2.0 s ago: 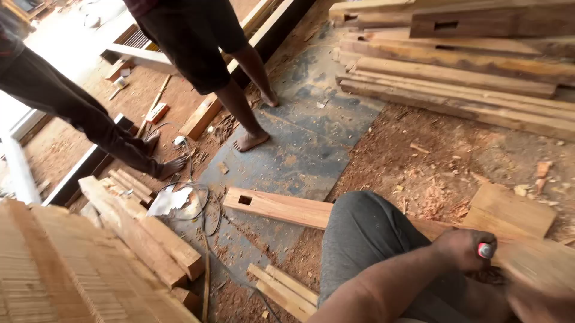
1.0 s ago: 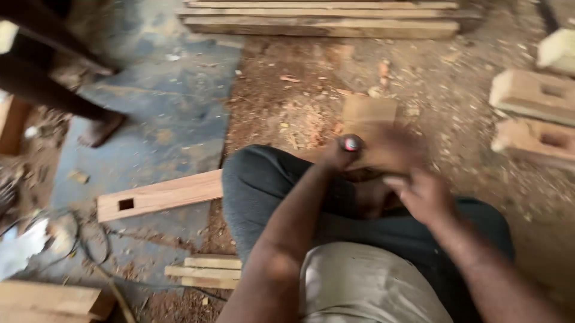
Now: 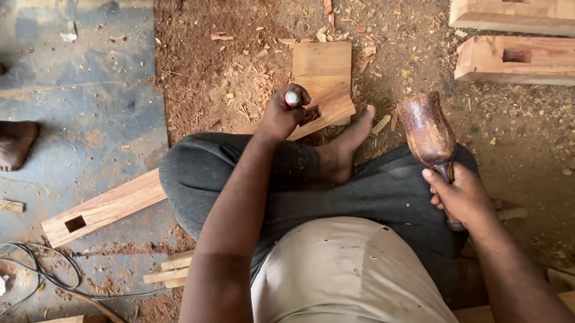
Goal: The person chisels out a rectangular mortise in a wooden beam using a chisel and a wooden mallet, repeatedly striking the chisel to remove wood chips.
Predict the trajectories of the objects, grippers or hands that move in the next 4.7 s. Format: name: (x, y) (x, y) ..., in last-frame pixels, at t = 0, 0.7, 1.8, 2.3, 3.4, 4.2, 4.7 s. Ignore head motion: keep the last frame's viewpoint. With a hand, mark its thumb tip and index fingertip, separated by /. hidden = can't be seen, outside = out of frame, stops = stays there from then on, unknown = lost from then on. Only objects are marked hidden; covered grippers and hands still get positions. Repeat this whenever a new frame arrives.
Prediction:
chisel with red-ringed metal cap: (292, 100) (290, 103) (301, 103) (302, 102) (303, 111) (270, 92) (289, 111)
round wooden mallet: (429, 139) (382, 121) (409, 110) (402, 111) (362, 104) (414, 145) (417, 134)
left hand: (301, 115)/(305, 103) (303, 111)/(306, 102) (309, 118)/(313, 106) (309, 118)/(313, 105) (309, 117)/(311, 105) (277, 96)/(270, 79) (312, 115)/(306, 108)
right hand: (426, 174)/(431, 179) (397, 178)/(392, 170) (411, 178)/(395, 165) (406, 176)/(394, 166) (366, 153)/(366, 150) (427, 179)/(431, 186) (427, 167)/(427, 173)

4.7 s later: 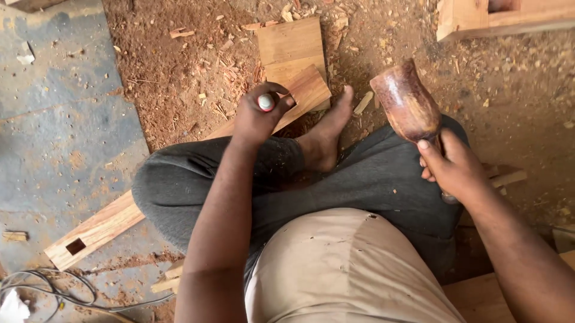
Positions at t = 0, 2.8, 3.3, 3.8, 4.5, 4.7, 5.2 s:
chisel with red-ringed metal cap: (267, 102) hidden (287, 79) (230, 85) (287, 94) (289, 96) (292, 100)
round wooden mallet: (409, 109) hidden hidden hidden (451, 109) stops
left hand: (292, 103)/(286, 96) (320, 60)/(311, 56) (307, 88)/(297, 83) (234, 81)/(248, 78) (312, 94)/(303, 91) (310, 100)/(304, 92) (316, 101)/(310, 94)

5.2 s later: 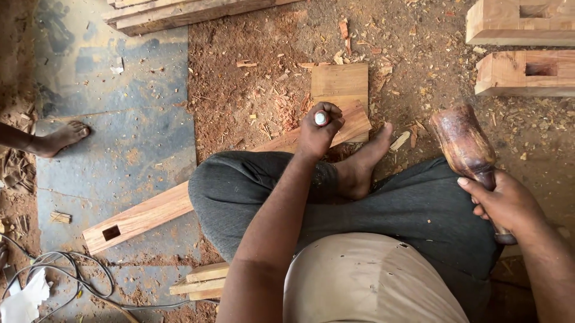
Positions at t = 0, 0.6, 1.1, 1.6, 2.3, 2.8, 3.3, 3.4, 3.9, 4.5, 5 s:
chisel with red-ringed metal cap: (321, 118) (326, 131) (330, 140) (324, 124) (324, 130) (327, 123) (331, 115) (332, 114) (336, 107) (349, 103) (361, 100)
round wooden mallet: (466, 148) (348, 136) (348, 120) (393, 117) (345, 108) (339, 89) (373, 79) (341, 108) (372, 82) (354, 126) (439, 149)
left hand: (343, 122)/(338, 115) (333, 126)/(331, 124) (341, 131)/(339, 116) (345, 126)/(343, 116) (343, 123)/(340, 109) (346, 121)/(350, 111) (350, 114)/(351, 107) (348, 112)/(351, 106) (357, 117)/(355, 108) (352, 120)/(351, 110) (361, 108)/(358, 93)
right hand: (462, 183)/(471, 189) (381, 160)/(397, 136) (383, 148)/(406, 136) (421, 169)/(421, 148) (385, 144)/(405, 132) (375, 139)/(388, 119) (382, 128)/(387, 121) (379, 133)/(392, 129) (388, 125)/(395, 131) (387, 145)/(395, 129) (459, 184)/(461, 185)

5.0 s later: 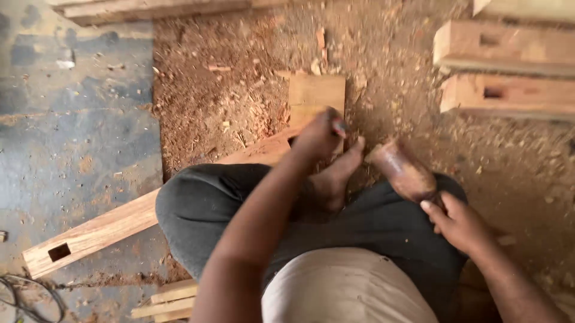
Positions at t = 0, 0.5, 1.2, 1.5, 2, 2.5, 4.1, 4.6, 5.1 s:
chisel with red-ringed metal cap: (337, 127) (271, 119) (293, 132) (298, 140) (291, 145) hidden (312, 128) (316, 130) (301, 135)
round wooden mallet: (406, 174) (416, 179) (416, 175) (408, 173) (387, 154) (316, 123) hidden hidden (396, 154)
left hand: (337, 135)/(334, 121) (286, 114)/(281, 112) (312, 125)/(305, 131) (321, 136)/(311, 141) (317, 139)/(306, 146) (312, 136)/(316, 131) (334, 129)/(323, 139) (338, 133)/(328, 142) (319, 125)/(314, 130)
right hand: (424, 207)/(425, 208) (431, 204)/(431, 212) (431, 199)/(432, 207) (423, 196)/(424, 203) (405, 187)/(404, 192) (355, 169)/(368, 154) unknown

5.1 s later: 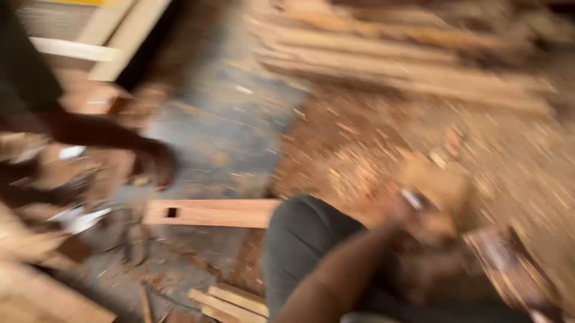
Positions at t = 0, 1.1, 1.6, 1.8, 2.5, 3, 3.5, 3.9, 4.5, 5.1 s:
chisel with red-ringed metal cap: (411, 200) (400, 210) (398, 216) (394, 214) (382, 209) (389, 214) (397, 219) (381, 185) (406, 208) (405, 206)
round wooden mallet: (512, 274) outside (498, 242) (433, 223) (458, 246) (442, 240) (445, 230) (509, 305) (480, 268) (442, 230)
left hand: (435, 199)/(428, 202) (425, 216)/(408, 217) (422, 225)/(406, 224) (417, 217)/(420, 218) (400, 217)/(401, 217) (426, 228)/(429, 223) (410, 231)/(416, 222) (395, 182)/(393, 173) (420, 217)/(420, 213) (416, 218)/(423, 210)
right hand: (555, 277)/(550, 280) outside (499, 285)/(497, 280) (456, 265)/(482, 260) (469, 289)/(483, 301) (460, 277)/(479, 272) (454, 273)/(463, 280) outside (486, 322)/(484, 317) (457, 269)/(472, 270)

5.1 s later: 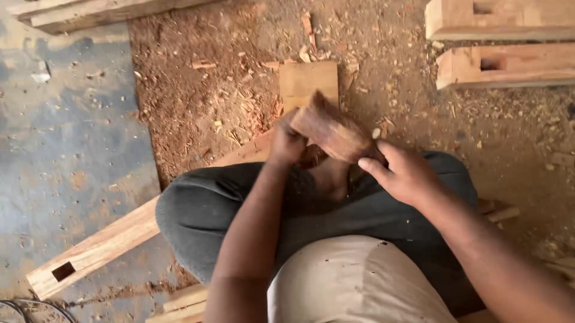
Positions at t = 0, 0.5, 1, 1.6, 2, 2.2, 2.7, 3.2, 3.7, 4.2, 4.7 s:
chisel with red-ringed metal cap: (293, 125) (292, 123) (284, 120) (291, 125) (267, 123) (282, 129) (275, 123) (267, 116) (286, 135) (284, 131) hidden
round wooden mallet: (335, 132) (338, 135) (343, 125) (336, 141) (370, 124) (381, 144) (313, 132) (400, 158) (399, 146) (331, 104) (322, 135)
left hand: (310, 129)/(311, 118) (315, 128)/(314, 118) (299, 126)/(296, 120) (314, 133)/(311, 125) (285, 125)/(280, 120) (298, 132)/(293, 129) (290, 128)/(295, 123) (284, 117)/(276, 113) (309, 130)/(300, 122) (304, 126)/(296, 121) (301, 124)/(301, 127)
right hand: (362, 163)/(373, 154) (365, 172)/(367, 162) (374, 164)/(375, 168) (364, 177)/(369, 160) (394, 176)/(385, 170) (391, 190)/(382, 176) (340, 163)/(347, 145) (417, 189)/(417, 194) (418, 180)/(414, 183) (360, 148)/(361, 151) (380, 146)/(378, 150)

